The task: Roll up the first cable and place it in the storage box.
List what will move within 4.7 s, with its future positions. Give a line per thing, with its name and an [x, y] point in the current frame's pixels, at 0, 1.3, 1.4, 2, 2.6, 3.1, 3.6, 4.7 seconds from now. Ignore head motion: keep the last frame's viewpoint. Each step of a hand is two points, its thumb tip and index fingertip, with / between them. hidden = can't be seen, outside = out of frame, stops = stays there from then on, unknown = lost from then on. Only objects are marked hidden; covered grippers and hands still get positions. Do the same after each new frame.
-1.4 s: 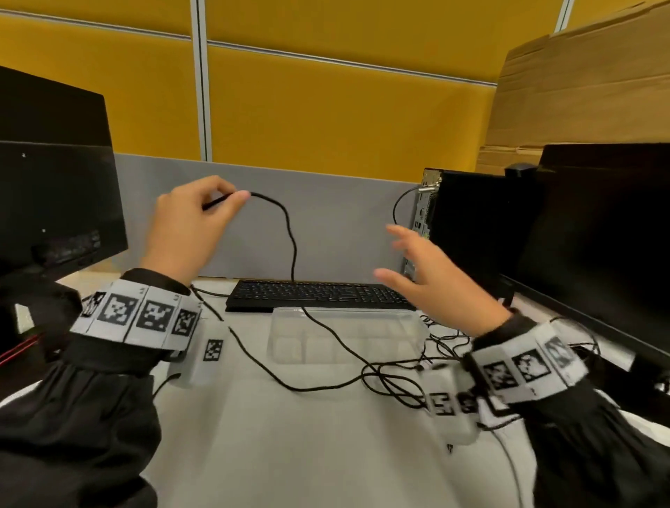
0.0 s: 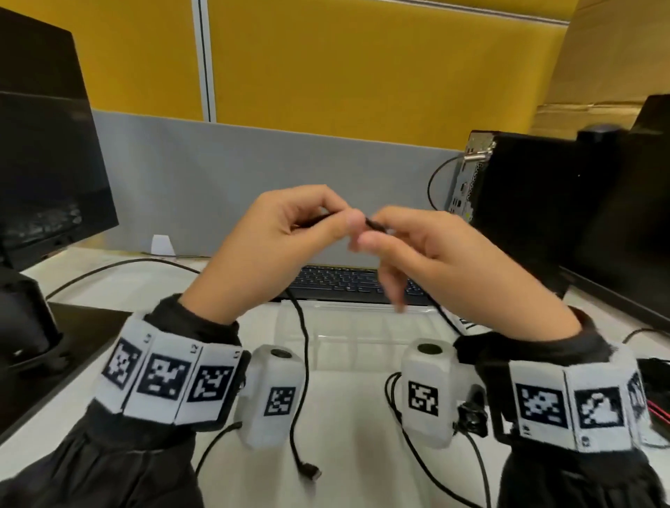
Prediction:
black USB cable: [373, 224] [377, 189] [314, 183] [384, 214] [287, 189] [354, 227] [312, 222] [341, 258]
left hand: [364, 214]/[364, 233] [376, 208]/[412, 195] [336, 177]/[361, 149] [377, 239]/[384, 299] [302, 182]/[315, 194] [369, 217]/[388, 254] [333, 225]/[345, 216] [369, 272]/[327, 289]
right hand: [355, 238]/[348, 252] [392, 222]/[370, 221] [336, 259]/[316, 272] [410, 173]/[406, 186] [295, 309]/[291, 333] [387, 224]/[374, 241] [365, 243]/[370, 262] [385, 238]/[397, 262]

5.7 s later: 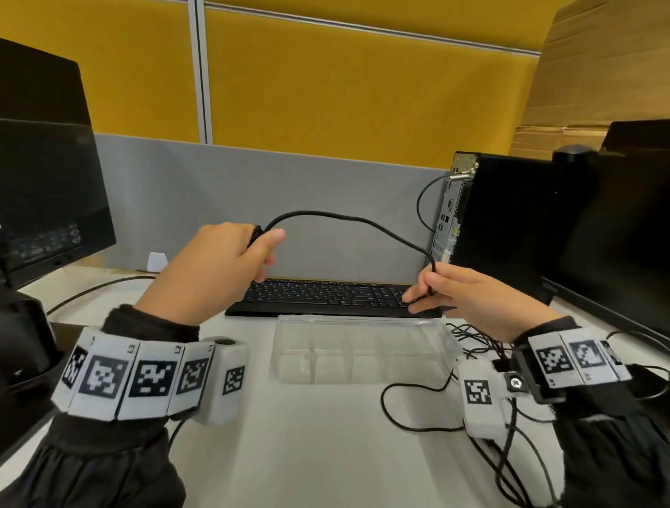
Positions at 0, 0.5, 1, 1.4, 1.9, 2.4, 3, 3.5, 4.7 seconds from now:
black USB cable: [340, 217] [309, 250] [357, 133] [381, 267] [417, 216] [375, 254] [359, 258] [307, 229] [188, 188]
left hand: [281, 224]/[273, 263] [221, 212]/[213, 254] [257, 219]/[266, 256] [389, 298]/[369, 321] [297, 285]/[275, 295] [340, 260]/[322, 284] [380, 263]/[418, 283] [322, 219]/[358, 213] [160, 168]/[166, 181]
right hand: [420, 274]/[415, 295] [445, 352]/[419, 326] [442, 245]/[435, 251] [440, 176]/[436, 177] [653, 133]/[629, 140] [523, 225]/[535, 173] [361, 263]/[356, 253] [328, 297]/[320, 314] [474, 245]/[476, 272]

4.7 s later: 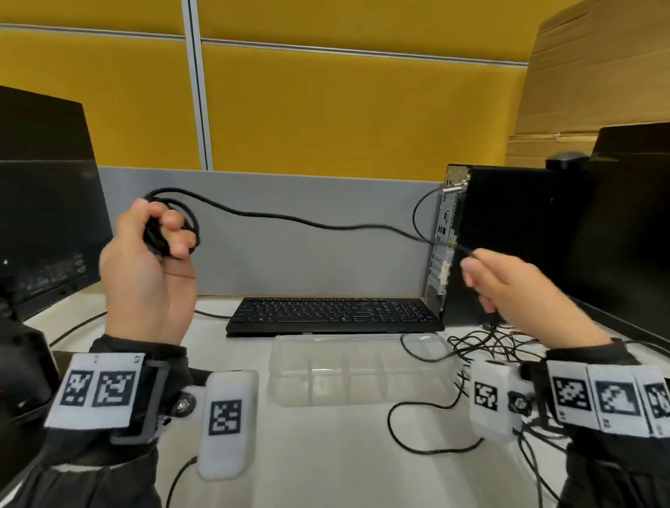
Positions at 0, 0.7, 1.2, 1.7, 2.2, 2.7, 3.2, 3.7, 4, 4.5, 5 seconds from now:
black USB cable: [176, 220] [267, 257] [287, 235] [304, 286] [246, 235] [170, 223] [159, 229] [210, 235] [262, 253] [272, 250] [321, 286]
left hand: [150, 202]/[154, 215] [270, 223]/[287, 245] [264, 201]/[305, 215] [318, 248]/[328, 291] [235, 189]/[275, 192] [139, 178]/[187, 200] [131, 186]/[160, 219] [195, 194]/[220, 232] [257, 206]/[283, 253] [254, 214]/[295, 216] [317, 239]/[351, 284]
right hand: [464, 259]/[468, 286] [381, 286]/[393, 209] [328, 267]/[323, 268] [354, 251]/[348, 255] [333, 314]/[315, 330] [437, 348]/[447, 373] [493, 317]/[530, 346] [533, 262]/[546, 235] [332, 277]/[331, 223] [296, 311]/[281, 323] [350, 271]/[346, 284]

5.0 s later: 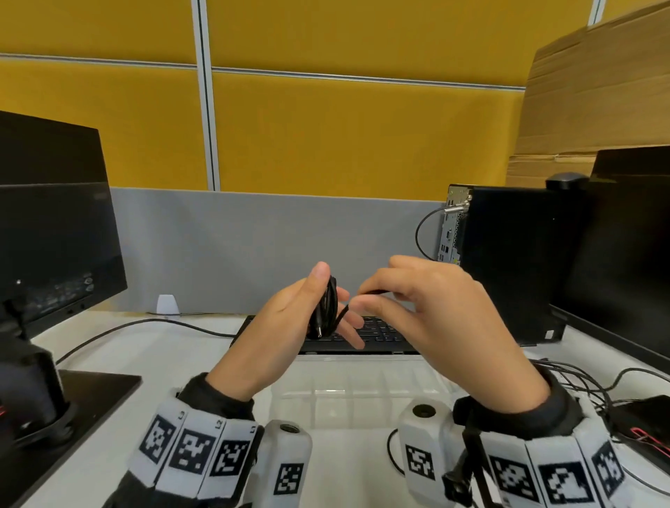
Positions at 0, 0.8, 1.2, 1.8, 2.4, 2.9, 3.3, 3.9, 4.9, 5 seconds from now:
black USB cable: [326, 309] [345, 298] [289, 263] [334, 299] [278, 254] [338, 307] [281, 259] [326, 298] [221, 261] [267, 272]
left hand: [322, 263]/[356, 305] [367, 312]/[391, 319] [290, 239]/[320, 232] [358, 290]/[368, 329] [304, 247]/[323, 250] [353, 294]/[355, 340] [263, 220]/[310, 228] [367, 317]/[358, 315] [216, 225]/[243, 253] [261, 230]/[291, 273]
right hand: [355, 296]/[350, 307] [384, 255]/[356, 275] [325, 354]/[316, 370] [395, 245]/[380, 263] [335, 345]/[339, 369] [368, 262]/[358, 262] [331, 363]/[333, 379] [362, 309]/[376, 322] [423, 324]/[435, 256] [358, 315]/[365, 237]

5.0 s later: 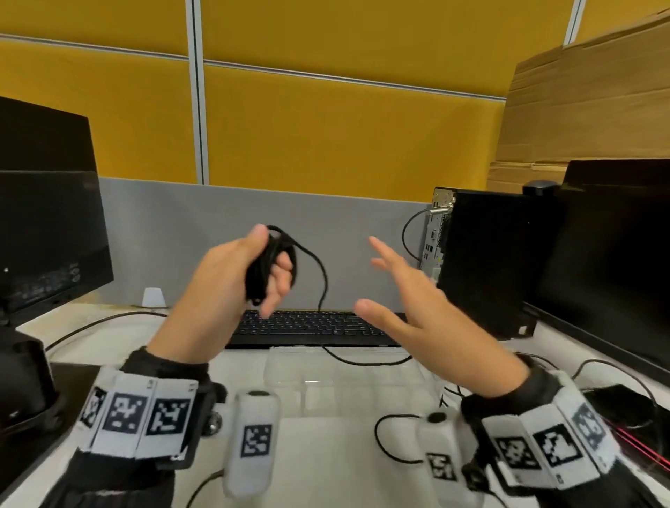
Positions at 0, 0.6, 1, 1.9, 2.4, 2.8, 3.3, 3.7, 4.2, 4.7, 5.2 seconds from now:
black USB cable: [268, 264] [289, 256] [249, 242] [231, 235] [298, 292] [315, 319] [322, 306] [320, 281] [340, 281] [336, 285] [327, 278]
left hand: [264, 224]/[291, 265] [266, 216]/[309, 253] [237, 214]/[267, 214] [248, 221]/[273, 232] [332, 309]/[305, 329] [334, 303]/[301, 333] [336, 279]/[334, 293] [310, 247]/[311, 281] [326, 252]/[340, 281] [324, 251]/[337, 271] [312, 250]/[329, 265]
right hand: [354, 303]/[360, 233] [325, 258]/[316, 275] [304, 312]/[288, 317] [303, 337]/[295, 352] [343, 272]/[343, 277] [339, 278]/[303, 300] [331, 284]/[327, 298] [389, 266]/[373, 283] [373, 250]/[356, 250] [351, 257]/[326, 257] [332, 279]/[342, 230]

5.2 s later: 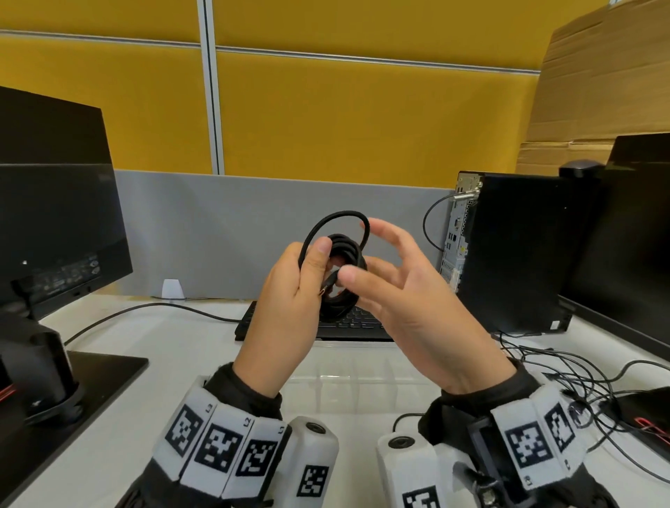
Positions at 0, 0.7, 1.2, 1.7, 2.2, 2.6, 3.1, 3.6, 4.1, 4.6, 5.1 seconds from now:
black USB cable: [339, 270] [341, 265] [310, 264] [313, 263] [317, 263] [357, 286] [340, 277] [344, 282] [342, 283] [330, 274] [311, 266]
left hand: [323, 240]/[342, 255] [328, 236]/[337, 264] [304, 233]/[308, 250] [313, 235]/[307, 247] [312, 234]/[312, 255] [341, 252]/[349, 278] [333, 245]/[341, 265] [341, 242]/[344, 268] [338, 250]/[339, 268] [333, 239]/[330, 259] [317, 237]/[303, 254]
right hand: [344, 272]/[357, 217] [319, 298]/[325, 274] [410, 212]/[418, 211] [325, 282]/[343, 306] [391, 241]/[383, 246] [385, 246]/[363, 259] [370, 248]/[355, 238] [357, 255]/[335, 256] [361, 257]/[352, 256] [353, 257]/[333, 253] [321, 275]/[341, 285]

